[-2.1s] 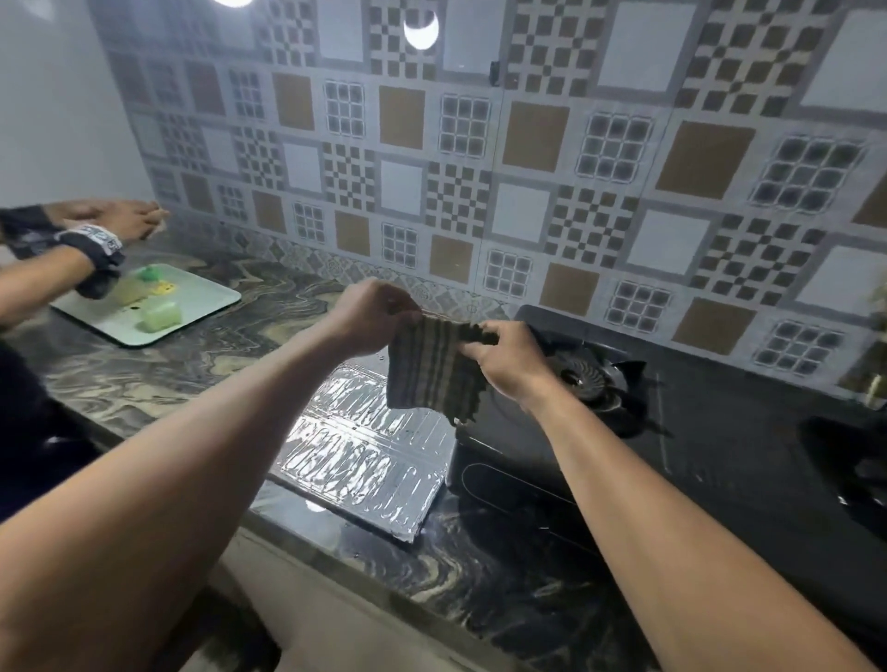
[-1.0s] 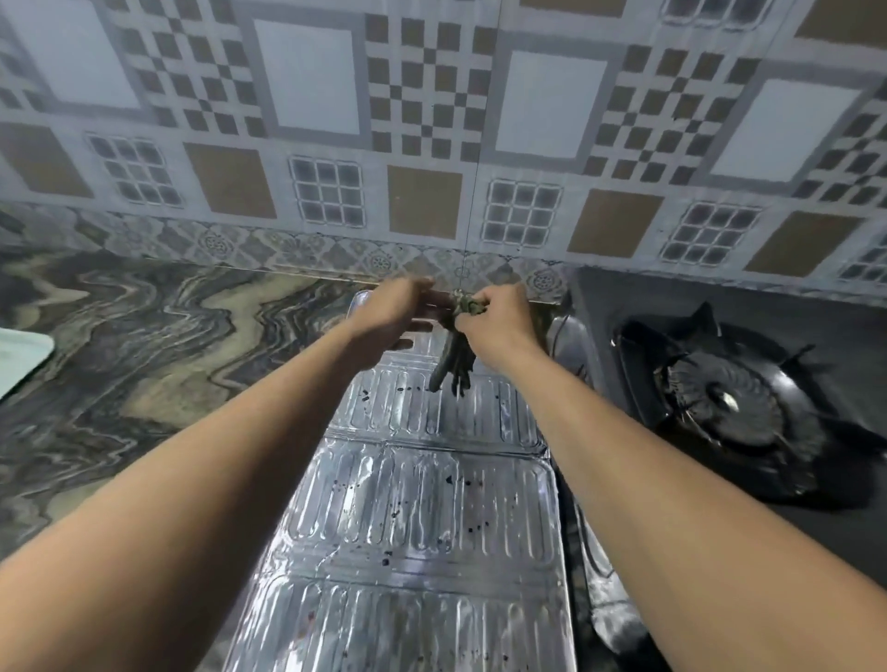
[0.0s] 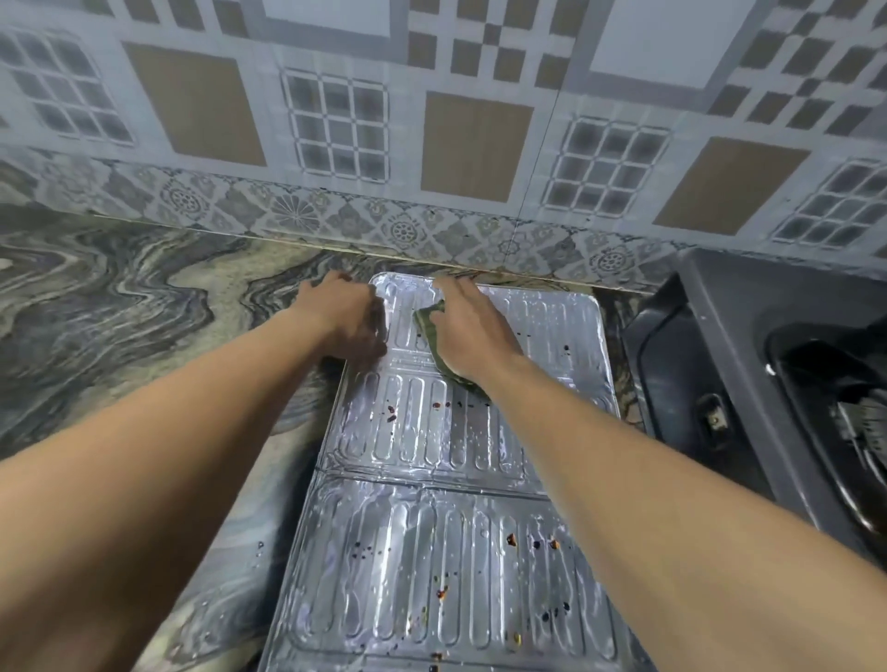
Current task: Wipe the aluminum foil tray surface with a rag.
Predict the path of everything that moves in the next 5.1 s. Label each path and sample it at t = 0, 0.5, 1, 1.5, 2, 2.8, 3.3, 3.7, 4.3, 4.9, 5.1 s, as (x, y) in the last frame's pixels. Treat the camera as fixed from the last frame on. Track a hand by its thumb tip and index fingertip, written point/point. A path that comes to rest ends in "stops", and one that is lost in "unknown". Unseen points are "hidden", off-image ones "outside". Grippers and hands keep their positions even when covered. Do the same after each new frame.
dark green striped rag: (441, 344) (418, 330) (425, 325) (435, 321) (471, 325) (489, 323) (568, 333) (570, 349) (525, 322) (470, 313) (464, 312)
left hand: (382, 348)/(378, 320) (387, 345)/(386, 310) (387, 347)/(384, 297) (387, 348)/(386, 299) (400, 355)/(389, 295) (406, 355)/(399, 294) (408, 353)/(399, 296) (409, 352)/(401, 295) (407, 350)/(399, 294) (404, 355)/(390, 312) (387, 374)/(380, 315)
right hand: (443, 314)/(439, 279) (437, 332)/(415, 301) (436, 338)/(405, 286) (446, 329)/(433, 281) (464, 334)/(460, 283) (479, 327)/(489, 286) (548, 337)/(572, 301) (555, 355)/(576, 319) (508, 325)/(525, 286) (453, 322)/(453, 276) (447, 320)/(453, 278)

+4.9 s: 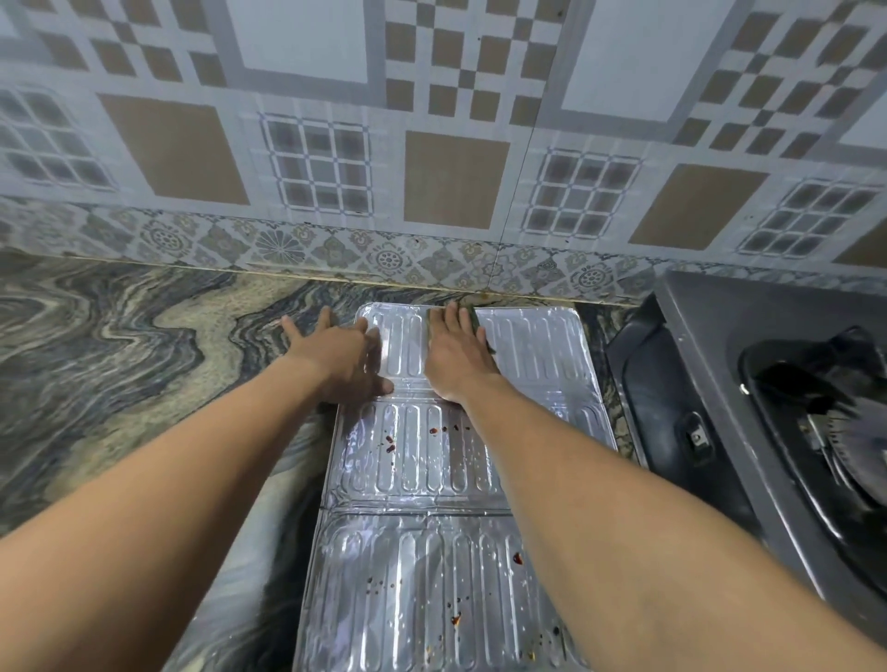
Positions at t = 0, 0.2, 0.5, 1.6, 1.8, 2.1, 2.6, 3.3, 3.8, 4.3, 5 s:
dark green striped rag: (459, 337) (452, 336) (442, 339) (481, 385) (504, 387) (510, 390) (553, 396) (535, 428) (532, 426) (485, 421) (408, 419)
left hand: (397, 384)/(380, 340) (382, 405)/(371, 344) (377, 417)/(369, 343) (375, 416)/(368, 341) (371, 416)/(369, 360) (389, 427)/(383, 380) (393, 440)/(381, 390) (383, 435)/(390, 389) (379, 468)/(368, 385) (360, 498)/(360, 412) (350, 549)/(353, 416)
right hand: (442, 347)/(440, 300) (437, 345)/(440, 303) (436, 350)/(427, 304) (477, 410)/(467, 350) (504, 413)/(496, 352) (501, 411)/(503, 353) (538, 414)/(552, 359) (528, 454)/(541, 388) (521, 452)/(530, 392) (471, 447)/(477, 386) (415, 451)/(403, 380)

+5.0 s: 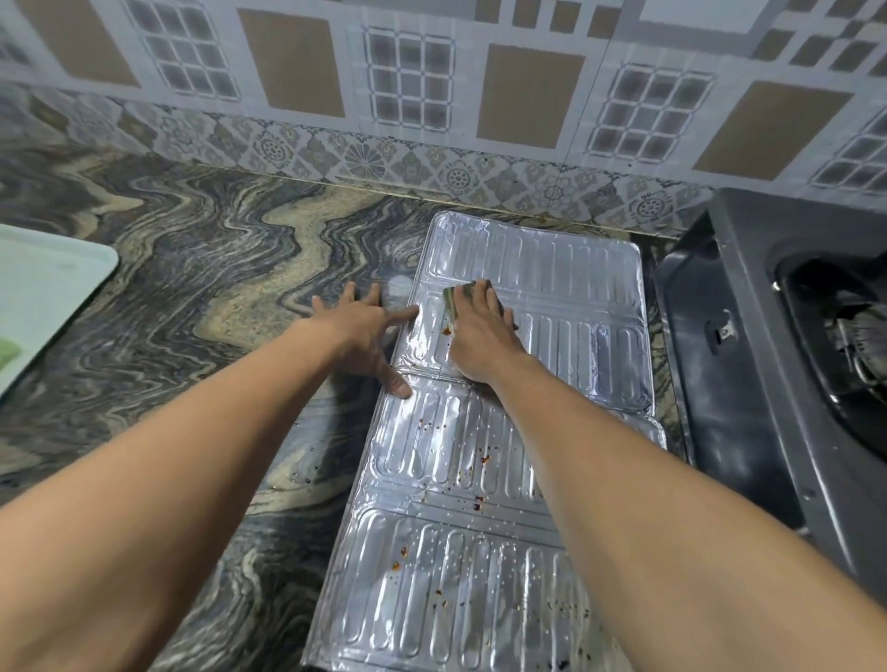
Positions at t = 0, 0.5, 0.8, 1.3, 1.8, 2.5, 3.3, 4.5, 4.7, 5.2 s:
dark green striped rag: (466, 310) (436, 332) (426, 352) (455, 326) (523, 341) (559, 338) (604, 372) (542, 384) (509, 383) (505, 384)
left hand: (414, 394)/(420, 302) (414, 396)/(418, 302) (412, 398)/(417, 302) (410, 397)/(420, 303) (414, 401)/(423, 304) (459, 406)/(452, 325) (460, 406)/(452, 328) (435, 439)/(428, 343) (433, 439)/(425, 344) (389, 446)/(406, 352)
right hand: (469, 336)/(464, 278) (459, 360)/(428, 303) (464, 381)/(406, 340) (460, 363)/(448, 300) (528, 376)/(522, 314) (556, 363)/(567, 312) (598, 406)/(606, 360) (517, 403)/(535, 359) (484, 407)/(496, 358) (484, 399)/(501, 356)

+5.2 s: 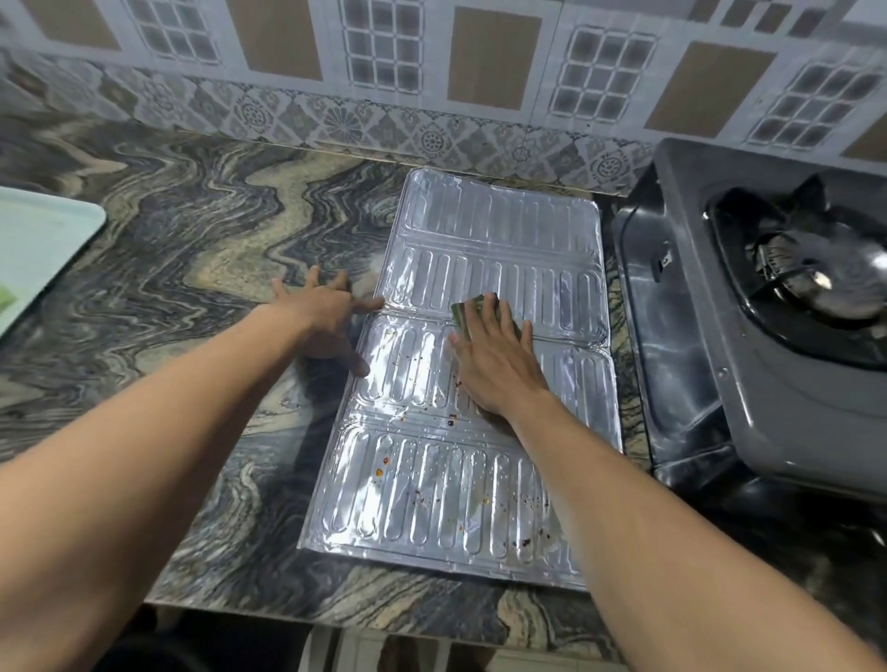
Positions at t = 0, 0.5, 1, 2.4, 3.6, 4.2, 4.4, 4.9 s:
dark green striped rag: (477, 319) (409, 319) (395, 340) (456, 374) (550, 387) (552, 396) (553, 396) (550, 404)
left hand: (372, 375)/(386, 296) (371, 374)/(386, 295) (370, 373)/(385, 296) (371, 375)/(384, 298) (367, 378)/(385, 302) (373, 370)/(395, 301) (370, 380)/(389, 323) (365, 410)/(380, 343)
right hand: (457, 330)/(473, 296) (389, 343)/(398, 301) (414, 370)/(389, 328) (446, 369)/(477, 330) (523, 394)/(565, 361) (521, 405)/(555, 364) (520, 405)/(554, 364) (517, 410)/(547, 381)

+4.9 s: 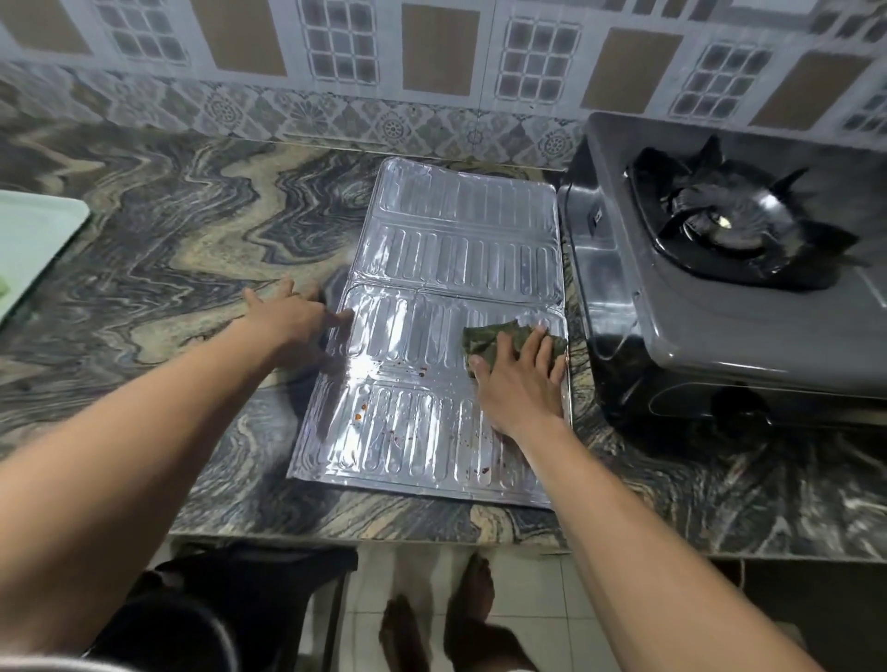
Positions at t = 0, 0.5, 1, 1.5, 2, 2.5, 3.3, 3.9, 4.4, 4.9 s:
dark green striped rag: (509, 348) (493, 356) (480, 358) (402, 357) (393, 372) (394, 398) (503, 392) (510, 392) (516, 396) (514, 444)
left hand: (346, 364)/(356, 307) (343, 367)/(355, 307) (339, 400)/(350, 318) (337, 398)/(347, 317) (337, 401)/(348, 324) (337, 402)/(349, 327) (340, 408)/(347, 315) (350, 449)/(344, 379) (348, 453)/(345, 381) (347, 457)/(342, 395)
right hand: (479, 353)/(506, 330) (467, 366)/(480, 327) (449, 372)/(463, 330) (374, 371)/(358, 339) (372, 393)/(355, 352) (387, 428)/(354, 383) (478, 407)/(473, 364) (482, 411)/(477, 365) (489, 411)/(485, 366) (479, 465)/(489, 403)

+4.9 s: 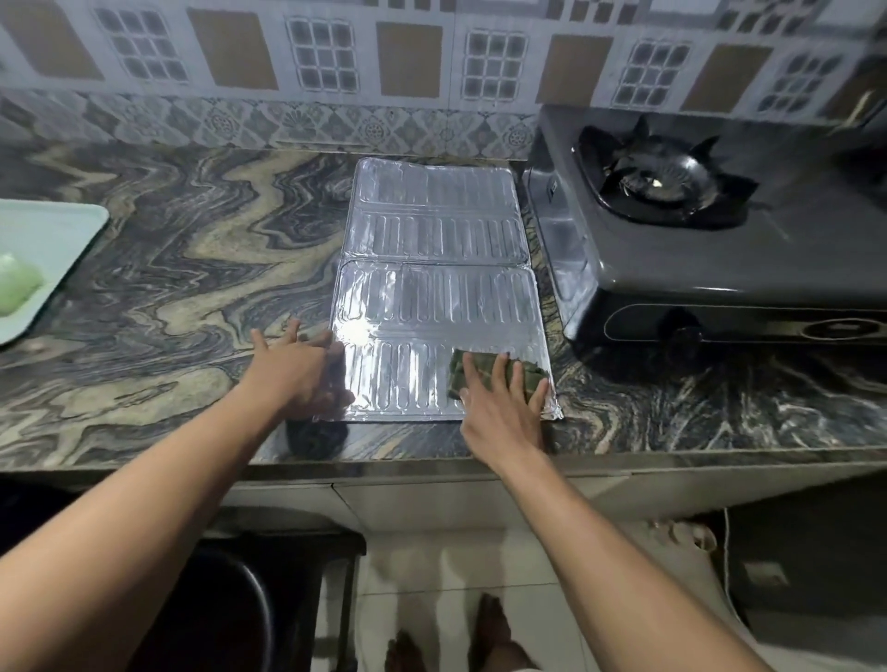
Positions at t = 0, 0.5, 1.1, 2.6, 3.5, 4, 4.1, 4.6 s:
dark green striped rag: (496, 376) (469, 368) (413, 358) (431, 396) (486, 397) (501, 401) (503, 402) (509, 401)
left hand: (355, 395)/(347, 349) (357, 398)/(343, 354) (340, 405)/(339, 339) (339, 410)/(339, 342) (419, 406)/(416, 361) (418, 408)/(414, 379) (418, 406)/(415, 378) (465, 399)/(486, 375)
right hand: (468, 396)/(473, 343) (443, 386)/(437, 340) (401, 389)/(379, 331) (412, 433)/(396, 377) (473, 418)/(457, 377) (501, 415)/(488, 379) (501, 413)/(497, 377) (512, 410)/(524, 396)

